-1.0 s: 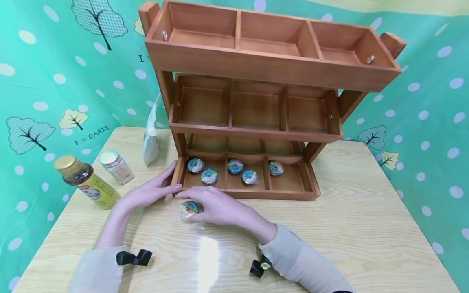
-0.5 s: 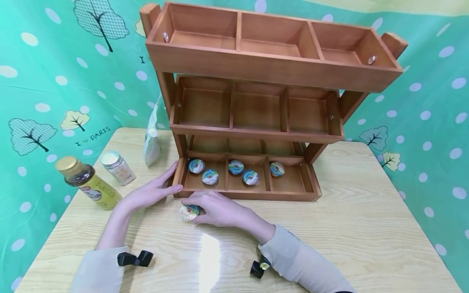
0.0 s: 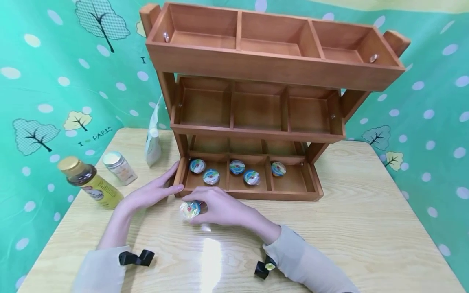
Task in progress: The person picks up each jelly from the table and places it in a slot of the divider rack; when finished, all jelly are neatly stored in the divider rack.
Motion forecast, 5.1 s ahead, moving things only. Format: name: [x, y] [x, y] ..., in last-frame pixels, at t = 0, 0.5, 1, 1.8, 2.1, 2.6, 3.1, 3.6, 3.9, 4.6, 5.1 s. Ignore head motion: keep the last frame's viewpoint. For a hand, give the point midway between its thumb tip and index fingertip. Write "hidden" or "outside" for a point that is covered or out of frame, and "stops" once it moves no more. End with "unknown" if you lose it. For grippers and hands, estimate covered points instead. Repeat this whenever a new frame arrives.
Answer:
small jelly cup with colorful lid: [191, 210] [212, 200] [237, 195] [291, 174] [299, 173] [297, 177] [295, 179] stops
right hand: [181, 212] [204, 205] [230, 198] [287, 176] [294, 176] [293, 179] [291, 181] [290, 183] [291, 182] [291, 178] [291, 176]

